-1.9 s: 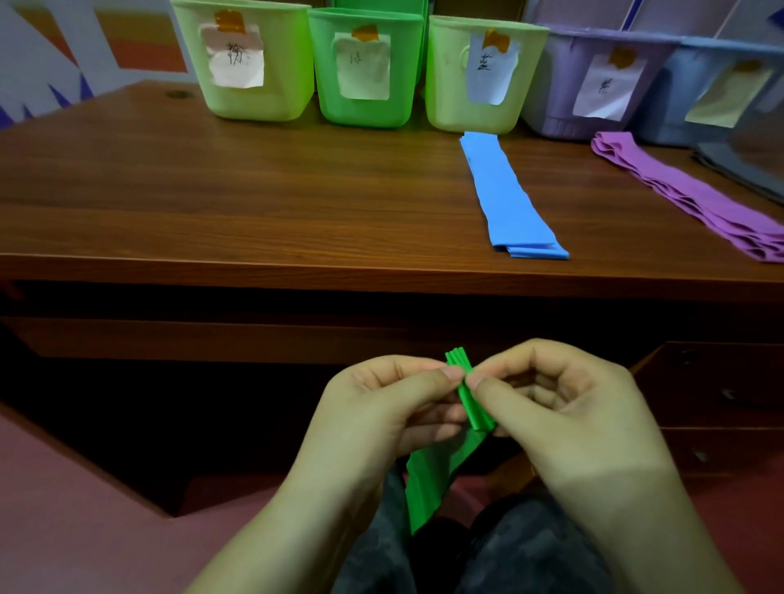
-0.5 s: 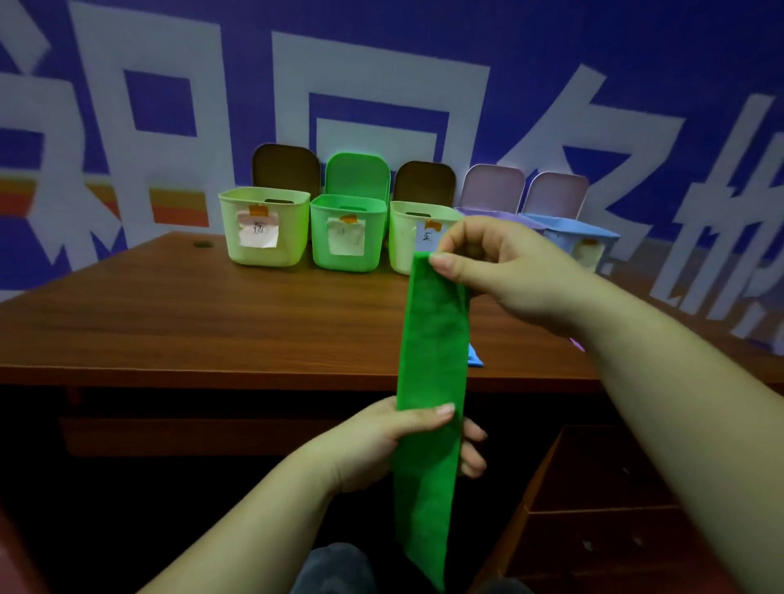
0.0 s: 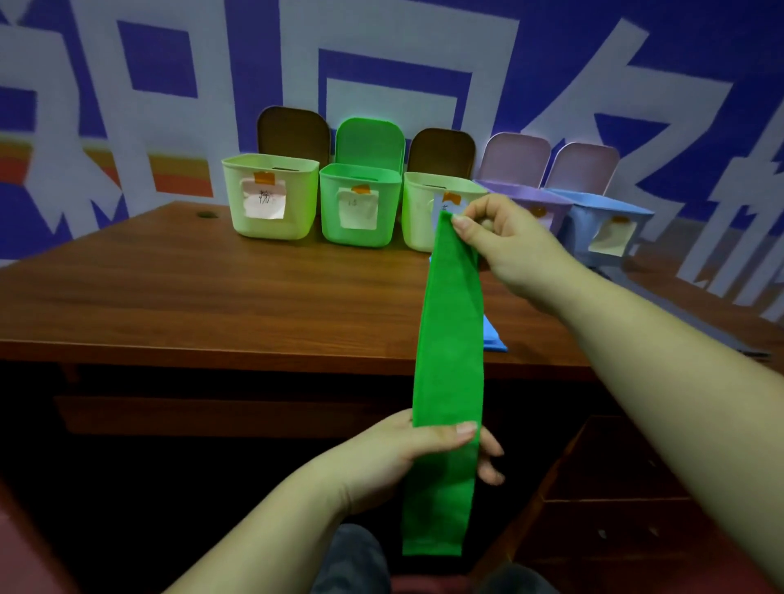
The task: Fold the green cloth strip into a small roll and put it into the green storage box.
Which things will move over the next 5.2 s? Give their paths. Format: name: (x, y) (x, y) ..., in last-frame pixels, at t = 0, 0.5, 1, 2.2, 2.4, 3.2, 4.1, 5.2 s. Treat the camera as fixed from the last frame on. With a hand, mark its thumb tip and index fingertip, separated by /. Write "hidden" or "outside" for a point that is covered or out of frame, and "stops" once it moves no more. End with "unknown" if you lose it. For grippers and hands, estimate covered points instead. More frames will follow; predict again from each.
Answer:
green cloth strip: (448, 382) (410, 364) (398, 337) (395, 354) (397, 348) (398, 334) (397, 338) (397, 353)
left hand: (478, 427)/(504, 446) (428, 403)/(455, 416) (411, 351)/(435, 363) (397, 252)/(389, 253) (404, 256)/(401, 264) (404, 264)/(403, 261) (400, 267)/(400, 261) (390, 280)/(402, 281)
right hand: (446, 215)/(456, 224) (417, 218)/(425, 227) (418, 213)/(425, 219) (400, 264)/(409, 261) (401, 267)/(411, 263) (410, 253)/(404, 269) (410, 267)/(404, 265) (409, 283)/(403, 282)

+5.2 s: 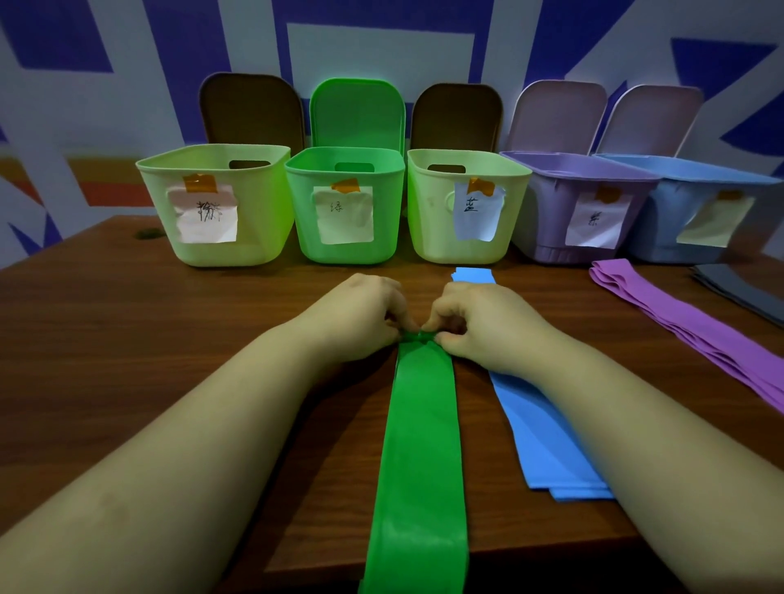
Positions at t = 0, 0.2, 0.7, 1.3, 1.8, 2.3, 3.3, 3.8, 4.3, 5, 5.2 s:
green cloth strip: (421, 453) (420, 456) (419, 457) (422, 460) (422, 463) (422, 468) (425, 447) (422, 410) (420, 411) (425, 405) (428, 391)
left hand: (401, 331)/(419, 329) (412, 331)/(420, 331) (420, 340)/(417, 330) (424, 342)/(422, 334) (423, 355)/(424, 346) (426, 376)/(422, 358) (423, 349)/(419, 354) (439, 322)/(471, 323) (434, 314)/(466, 310) (449, 302)/(470, 308) (446, 324)/(470, 309)
right hand: (432, 332)/(422, 330) (431, 332)/(419, 332) (431, 338)/(425, 334) (423, 353)/(436, 345) (426, 356)/(430, 349) (426, 361)/(431, 351) (426, 348)/(426, 348) (449, 276)/(454, 282) (437, 295)/(450, 275) (437, 278)/(438, 268) (437, 272)/(441, 259)

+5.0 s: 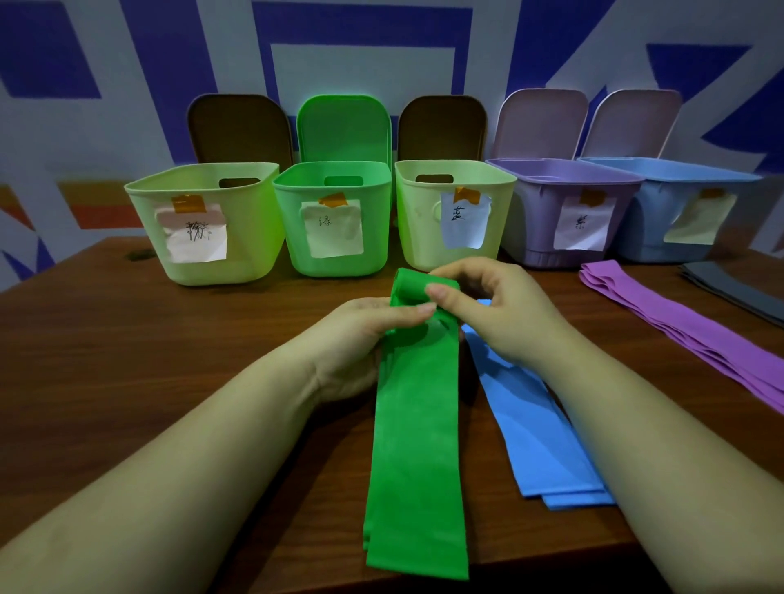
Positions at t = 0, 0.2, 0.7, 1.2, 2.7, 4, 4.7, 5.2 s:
green cloth strip: (416, 416) (419, 402) (439, 386) outside hidden hidden hidden hidden
left hand: (436, 312)/(458, 316) (435, 334)/(457, 318) (471, 312)/(485, 300) outside unknown
right hand: (424, 288)/(424, 279) (423, 282)/(426, 270) (436, 239)/(434, 237) unknown

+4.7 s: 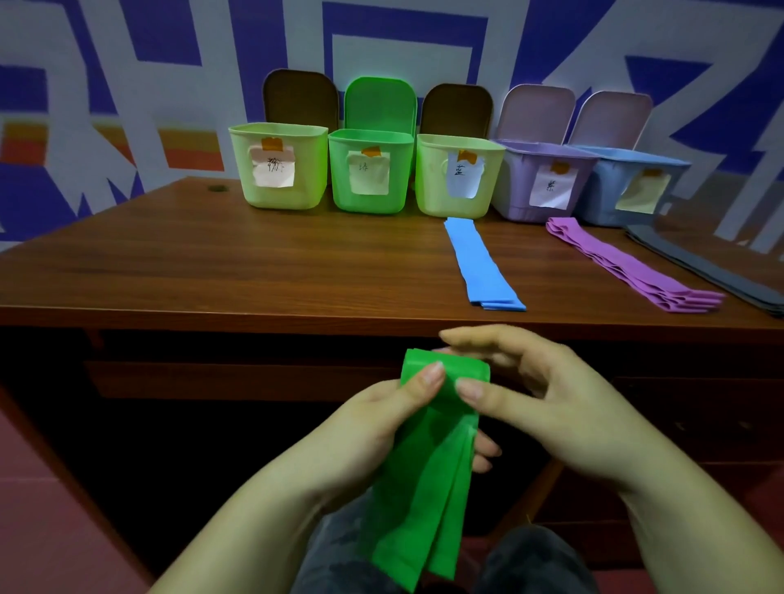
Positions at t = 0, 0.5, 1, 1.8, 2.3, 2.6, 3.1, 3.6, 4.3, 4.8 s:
green cloth strip: (431, 447) (454, 417) (441, 423) (454, 404) (462, 405) (446, 403) (445, 400) (440, 385) (449, 366) (445, 372)
left hand: (446, 361)/(495, 405) (463, 398)/(496, 405) (453, 362)/(486, 396) (467, 407)/(499, 407) (472, 379)/(505, 385) (462, 371)/(485, 380) (459, 376)/(478, 366) (431, 375)/(454, 340) (433, 382)/(442, 321) (428, 342)/(424, 374)
right hand: (449, 396)/(437, 346) (458, 349)/(450, 321) (455, 408)/(443, 346) (459, 395)/(452, 345) (459, 389)/(447, 347) (451, 422)/(433, 334) (453, 424)/(439, 343) (448, 415)/(444, 338) (465, 327)/(441, 362) (462, 333)/(441, 351)

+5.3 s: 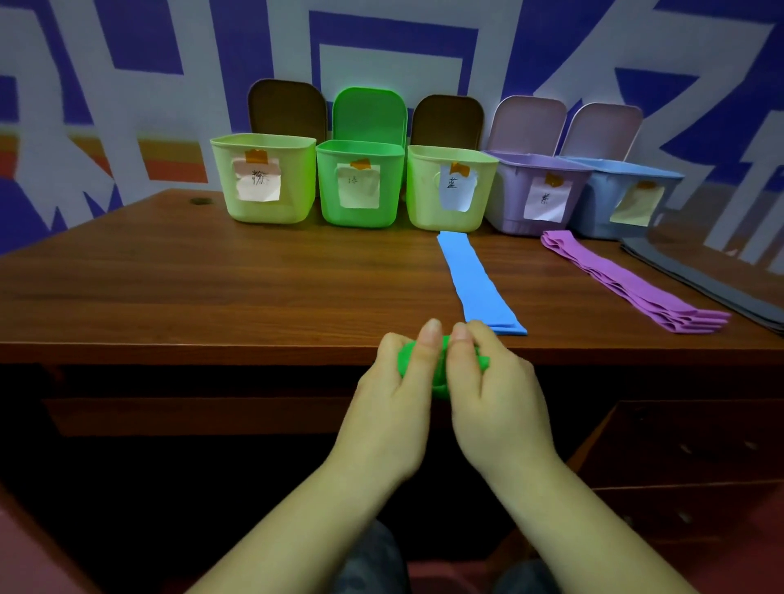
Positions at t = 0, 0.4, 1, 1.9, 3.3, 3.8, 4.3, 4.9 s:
green cloth strip: (442, 366) (447, 321) (450, 320) (469, 277) (450, 242) (458, 182) outside outside
left hand: (435, 327)/(439, 357) (444, 294)/(436, 310) (439, 270)/(443, 293) (468, 242)/(493, 275) (440, 262)/(445, 246) (451, 196)/(453, 191) outside outside
right hand: (459, 328)/(459, 369) (450, 285)/(445, 323) (451, 282)/(426, 310) (492, 236)/(476, 251) (455, 269)/(455, 235) (464, 197)/(460, 182) outside outside

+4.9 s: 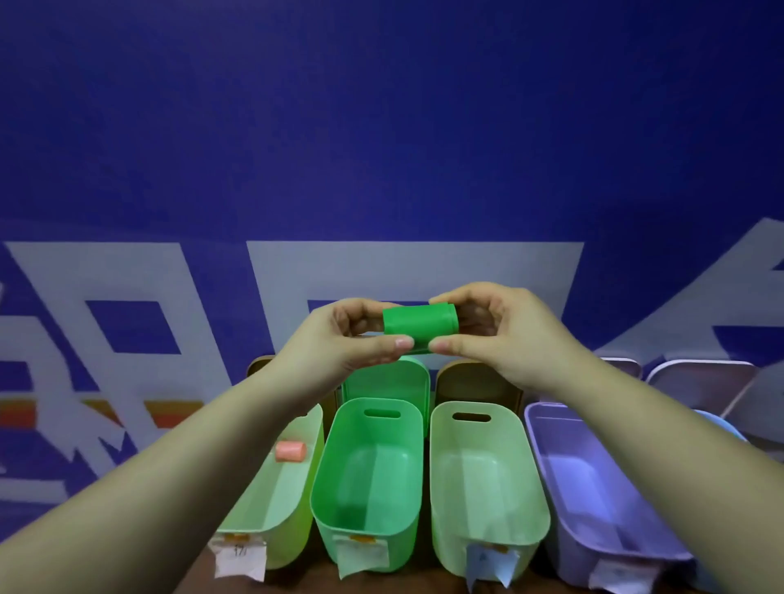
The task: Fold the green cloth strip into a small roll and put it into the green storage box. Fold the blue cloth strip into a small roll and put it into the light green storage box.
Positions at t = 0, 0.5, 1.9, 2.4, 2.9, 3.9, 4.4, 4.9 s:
green cloth strip: (420, 325) (375, 339) (379, 441) (379, 443) (381, 449) (381, 449) hidden hidden
left hand: (409, 345)/(409, 317) (368, 350)/(371, 334) (376, 438)/(374, 439) unknown
right hand: (430, 350)/(428, 308) (379, 354)/(383, 325) (382, 442)/(389, 442) (381, 441)/(387, 445) (370, 417)/(397, 399) (507, 473)/(506, 394) outside/(533, 550) outside

